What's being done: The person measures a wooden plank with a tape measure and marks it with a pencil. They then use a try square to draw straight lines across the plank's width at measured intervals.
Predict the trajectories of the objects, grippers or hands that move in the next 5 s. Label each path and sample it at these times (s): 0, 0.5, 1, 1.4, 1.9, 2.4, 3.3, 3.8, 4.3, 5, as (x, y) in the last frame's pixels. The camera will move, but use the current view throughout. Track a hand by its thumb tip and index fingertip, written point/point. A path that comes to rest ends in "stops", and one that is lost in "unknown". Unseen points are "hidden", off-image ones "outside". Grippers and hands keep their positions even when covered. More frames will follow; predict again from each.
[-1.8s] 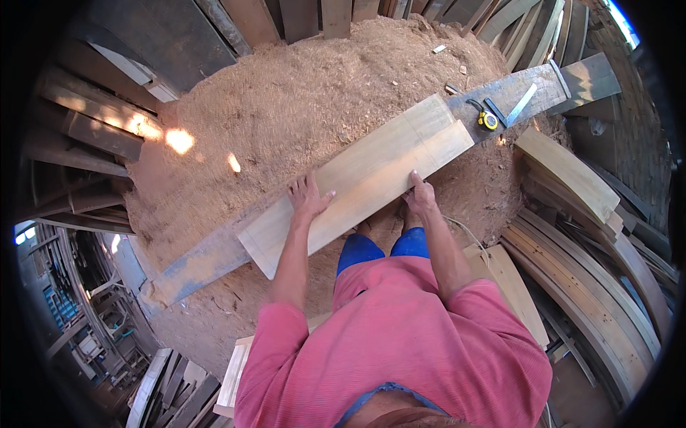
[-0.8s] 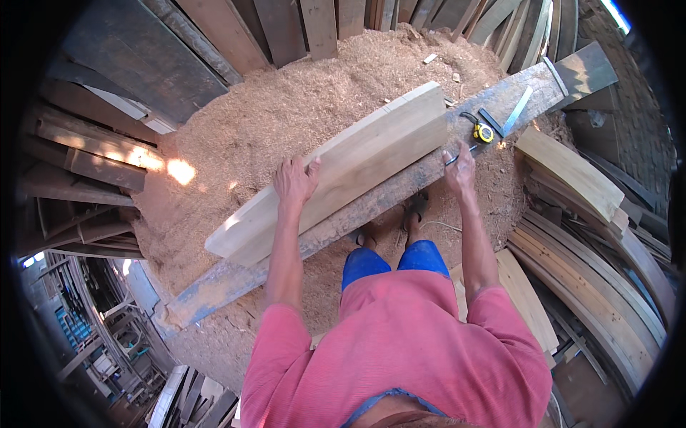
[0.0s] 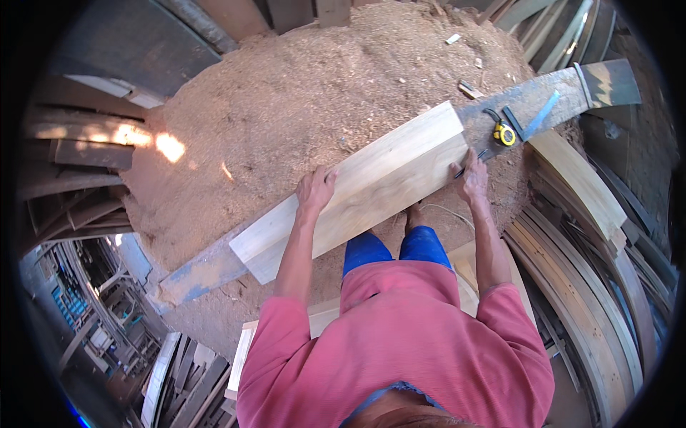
light wooden plank: (352, 193) (366, 187) stops
metal try square: (531, 128) (531, 128) (548, 157) (463, 208) (382, 149) (397, 148) (401, 134) stops
black pencil: (469, 165) (538, 143) (503, 191) (463, 235) (440, 167) (417, 157) (415, 164) stops
left hand: (337, 172)/(324, 166) (413, 178)/(403, 146) (411, 179)/(403, 148) (430, 223)/(447, 199) (360, 155)/(356, 134) (383, 180)/(396, 153) (392, 182)/(408, 153) stops
right hand: (454, 163)/(472, 147) (532, 137)/(535, 148) (534, 162)/(530, 170) (457, 217)/(457, 226) (435, 168)/(433, 160) (414, 163)/(415, 150) (413, 169)/(413, 152) stops

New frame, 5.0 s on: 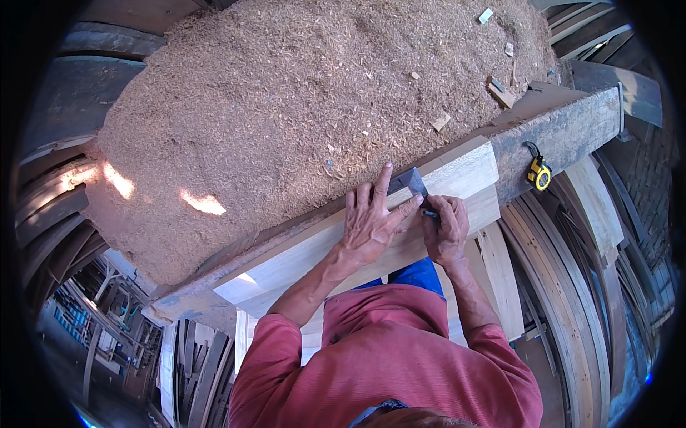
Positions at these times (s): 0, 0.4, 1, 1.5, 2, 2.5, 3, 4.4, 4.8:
black pencil: (431, 213) (431, 210) (448, 216) (459, 204) (445, 198) (461, 247) (469, 264) (429, 205) (421, 211)
left hand: (398, 227)/(421, 201) (399, 228)/(422, 201) (398, 227)/(421, 200) (408, 228)/(419, 199) (421, 215)/(413, 193) (421, 213)/(409, 187) (417, 213)/(405, 184) (388, 216)/(403, 187) (388, 221)/(410, 198)
right hand: (428, 214)/(431, 197) (432, 212)/(433, 196) (447, 217)/(444, 203) (458, 207)/(455, 194) (444, 202)/(441, 187) (461, 248)/(457, 239) (466, 263)/(464, 256) (425, 216)/(428, 202) (416, 215)/(419, 199)

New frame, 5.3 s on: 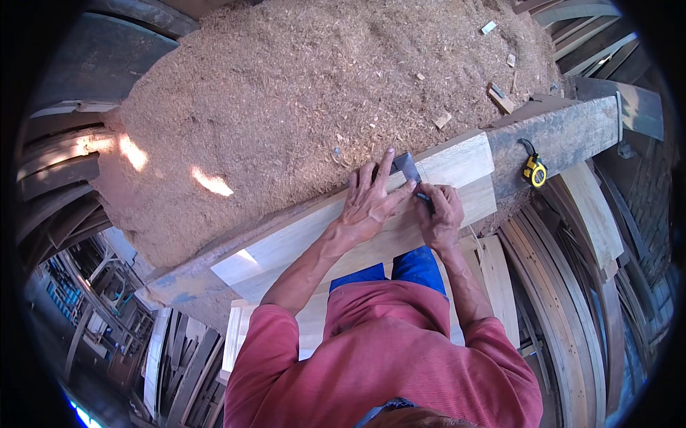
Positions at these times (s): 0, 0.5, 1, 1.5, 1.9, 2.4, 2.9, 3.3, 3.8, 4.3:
metal try square: (412, 173) (412, 173) (412, 173) (417, 188) (415, 188) (347, 205) (404, 206) (410, 183) stops
black pencil: (424, 198) (424, 196) (423, 194) (448, 187) (446, 208) (423, 265) (435, 239) (432, 229) (439, 232) (439, 232)
left hand: (390, 210)/(417, 186) (391, 210)/(418, 185) (390, 210)/(418, 184) (391, 209)/(414, 185) (389, 209)/(410, 184) (355, 228)/(348, 199) (412, 266)/(423, 234) (412, 243)/(429, 216) (416, 243)/(434, 217) (417, 244)/(435, 216)
right hand: (420, 201)/(423, 185) (420, 199)/(423, 184) (422, 198)/(422, 185) (443, 188)/(443, 174) (445, 205)/(441, 198) (405, 262)/(408, 251) (421, 245)/(419, 241) (420, 233)/(419, 232) (425, 230)/(425, 231) (426, 232)/(424, 229)

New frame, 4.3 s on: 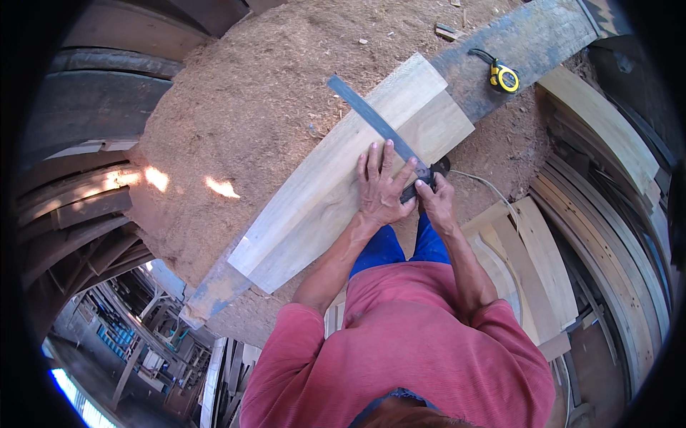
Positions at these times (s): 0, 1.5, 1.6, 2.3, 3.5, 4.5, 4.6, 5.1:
metal try square: (388, 134) (389, 138) (389, 138) (390, 134) (390, 138) (390, 139) (390, 139) (495, 129)
black pencil: (433, 179) (435, 182) (435, 182) (476, 159) (451, 173) (455, 176) (452, 181) (499, 173)
left hand: (413, 197)/(416, 158) (415, 200)/(418, 163) (415, 200)/(418, 163) (417, 196)/(417, 159) (415, 198)/(416, 161) (413, 198)/(416, 161) (413, 198)/(415, 161) (375, 210)/(362, 169)
right hand: (417, 181)/(417, 180) (419, 186)/(418, 186) (419, 186)/(419, 186) (463, 154)/(460, 147) (446, 171)/(441, 167) (447, 175)/(444, 172) (445, 180)/(444, 176) (502, 161)/(491, 157)

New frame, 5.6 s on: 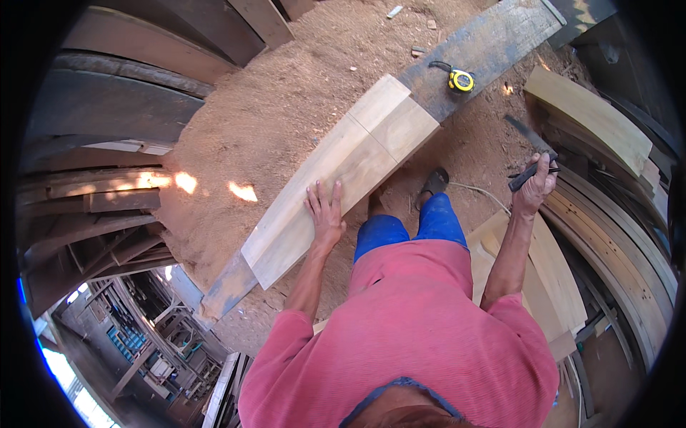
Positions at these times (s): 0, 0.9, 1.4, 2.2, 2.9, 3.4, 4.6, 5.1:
light wooden plank: (332, 180) (327, 164) (331, 166) (318, 164) (316, 163) (317, 162) (344, 151) (341, 157)
metal try square: (539, 147) (407, 168) (355, 135) (365, 136) (367, 131) (367, 132) (375, 146) (370, 135)
black pencil: (533, 172) (436, 154) (404, 153) (385, 149) (387, 147) (387, 148) (442, 161) (388, 127)
left hand: (340, 221)/(338, 184) (337, 178)/(325, 139) (320, 147)/(330, 130) (358, 166)/(372, 137) (360, 162)/(377, 130) (357, 163)/(376, 129) (345, 161)/(365, 126) (351, 163)/(370, 128)
right hand: (543, 155)/(541, 154) (416, 144)/(419, 142) (390, 153)/(397, 146) (379, 153)/(384, 134) (383, 151)/(383, 132) (384, 151)/(383, 134) (435, 154)/(435, 151) (383, 127)/(382, 121)

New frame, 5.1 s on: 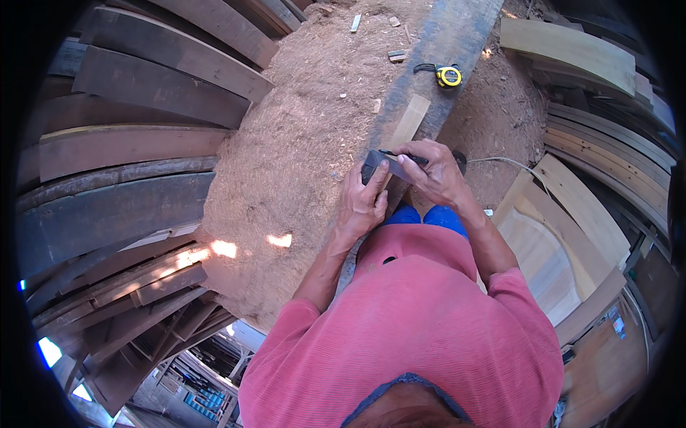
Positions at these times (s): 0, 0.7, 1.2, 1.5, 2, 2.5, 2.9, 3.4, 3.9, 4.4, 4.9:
light wooden plank: (371, 193) (370, 191) (369, 191) (368, 191) (370, 189) (370, 189) (362, 196) (339, 178) (371, 189) (376, 185) (376, 185)
metal try square: (390, 165) (394, 168) (392, 168) (391, 166) (396, 183) (388, 179) (384, 147) (415, 111) (381, 143) (365, 141) (375, 135)
black pencil: (405, 156) (423, 153) (420, 159) (409, 152) (443, 157) (419, 178) (417, 165) (450, 144) (410, 155) (402, 145) (397, 143)
left hand: (381, 194)/(389, 160) (380, 194)/(386, 160) (379, 193)/(386, 160) (379, 193)/(385, 162) (379, 198)/(373, 171) (375, 197)/(366, 171) (358, 236)/(335, 217) (308, 172)/(305, 176) (339, 175)/(331, 170) (355, 152)/(343, 136) (378, 164)/(372, 137)
right hand: (402, 159)/(397, 152) (418, 153)/(413, 151) (416, 159)/(413, 157) (408, 151)/(402, 148) (433, 158)/(438, 158) (417, 182)/(416, 179) (413, 169)/(415, 178) (440, 144)/(441, 156) (408, 160)/(412, 164) (400, 152)/(398, 142) (398, 148)/(389, 133)

